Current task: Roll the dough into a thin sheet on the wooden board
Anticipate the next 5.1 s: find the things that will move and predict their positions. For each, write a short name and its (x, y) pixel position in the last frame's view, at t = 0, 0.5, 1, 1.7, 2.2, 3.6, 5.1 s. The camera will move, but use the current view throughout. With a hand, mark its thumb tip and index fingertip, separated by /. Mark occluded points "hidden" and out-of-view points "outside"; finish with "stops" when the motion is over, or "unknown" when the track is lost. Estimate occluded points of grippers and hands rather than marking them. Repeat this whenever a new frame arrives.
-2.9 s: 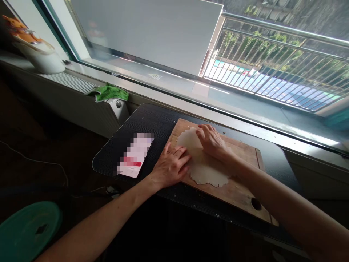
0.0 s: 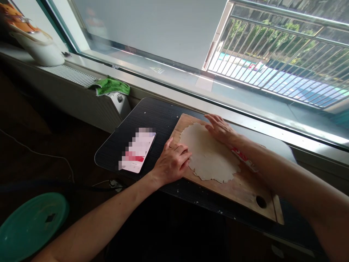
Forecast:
wooden rolling pin with red label: (243, 158) (231, 148) (230, 165) (230, 149) (242, 159) (232, 155) (253, 143)
right hand: (200, 130)/(197, 120) (200, 133)/(194, 124) (228, 139)/(237, 133) (201, 139)/(202, 147) (204, 132)/(204, 133) (192, 134)/(191, 126) (252, 150)/(253, 147)

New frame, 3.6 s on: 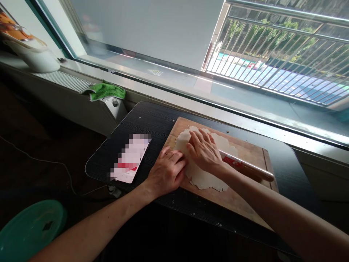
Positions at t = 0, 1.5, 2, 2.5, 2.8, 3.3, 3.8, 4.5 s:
flattened dough sheet: (203, 160) hidden (209, 157) (202, 152) (204, 160) (203, 163) (203, 163) (203, 166)
wooden rolling pin with red label: (232, 160) (254, 146) (252, 146) (250, 145) (250, 145) (228, 159) (237, 160) (236, 166)
right hand: (188, 138)/(188, 129) (254, 154)/(255, 150) (254, 155)/(255, 150) (251, 154)/(253, 151) (251, 157)/(251, 154) (231, 164)/(228, 158) (199, 132)/(200, 127) (245, 158)/(239, 165)

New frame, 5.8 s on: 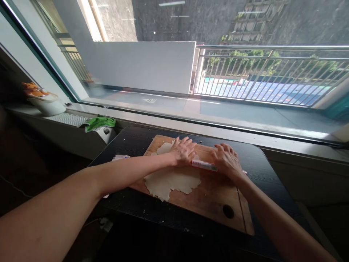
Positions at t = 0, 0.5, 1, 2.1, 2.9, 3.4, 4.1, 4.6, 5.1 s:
wooden rolling pin with red label: (210, 167) (209, 160) (210, 159) (208, 154) (209, 157) (204, 157) (185, 154) (185, 153) (184, 152)
left hand: (195, 152)/(195, 145) (197, 150)/(197, 146) (199, 147)/(197, 141) (199, 144)/(197, 135) (203, 152)/(197, 145) (197, 152)/(188, 152) (174, 139)/(174, 131) (175, 134)/(173, 129) (174, 135)/(173, 130)
right hand: (213, 150)/(215, 146) (212, 147)/(213, 145) (212, 148)/(212, 147) (209, 145)/(211, 140) (212, 148)/(210, 145) (210, 150)/(209, 159) (195, 144)/(196, 139) (197, 137)/(199, 134) (194, 138)/(195, 134)

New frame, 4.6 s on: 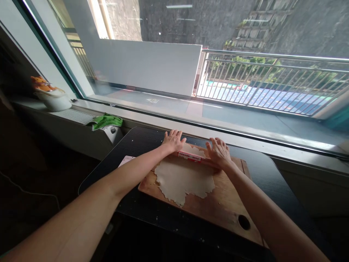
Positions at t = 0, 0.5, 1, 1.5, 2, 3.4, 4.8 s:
left hand: (186, 138)/(182, 132) (185, 139)/(183, 134) (182, 139)/(182, 137) (181, 140)/(181, 140) stops
right hand: (208, 143)/(210, 139) (205, 143)/(206, 139) (204, 143)/(205, 142) (205, 144)/(205, 146) (205, 144)/(205, 149) (206, 144)/(206, 150) (208, 147)/(206, 151)

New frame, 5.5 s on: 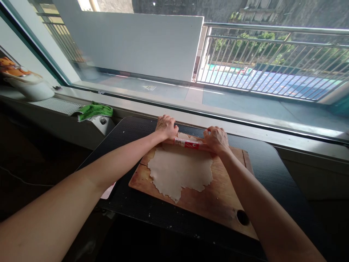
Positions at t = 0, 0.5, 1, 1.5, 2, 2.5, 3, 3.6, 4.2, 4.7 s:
wooden rolling pin with red label: (191, 145) (191, 142) (190, 140) (189, 140) (189, 138) (189, 140) (190, 145) (189, 156) (190, 151) (188, 143)
left hand: (177, 126)/(175, 124) (177, 123)/(176, 121) (176, 119)/(176, 119) (175, 117)/(176, 118) (175, 115)/(176, 117) (175, 117)/(176, 119) (174, 123)/(174, 124) (172, 142)/(171, 144) (177, 138)/(176, 137) (178, 126)/(176, 123)
right hand: (207, 130)/(207, 131) (207, 128)/(206, 129) (206, 125)/(208, 127) (206, 124)/(207, 126) (205, 122)/(206, 124) (205, 125)/(206, 127) (207, 131)/(206, 134) (208, 154)/(206, 150) (207, 144)/(205, 145) (205, 131)/(206, 129)

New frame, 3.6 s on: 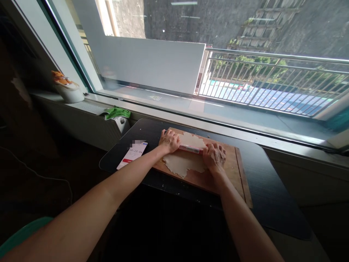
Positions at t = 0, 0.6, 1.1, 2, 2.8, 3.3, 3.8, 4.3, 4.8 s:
wooden rolling pin with red label: (192, 150) (193, 146) (192, 141) (192, 143) (192, 161) (192, 158) (193, 148) (193, 150) (190, 162)
left hand: (179, 138)/(178, 140) (183, 136)/(182, 135) (184, 127)/(182, 125) (183, 128)/(181, 124) (175, 155)/(177, 150) (188, 148)/(186, 139) (188, 127)/(185, 125) (186, 130)/(184, 128) (181, 157)/(180, 150)
right hand: (207, 147)/(206, 146) (206, 140)/(205, 142) (205, 132)/(206, 131) (205, 136)/(207, 136) (207, 167)/(209, 163) (202, 146)/(204, 143) (201, 132)/(203, 130) (203, 136)/(205, 133) (201, 162)/(201, 159)

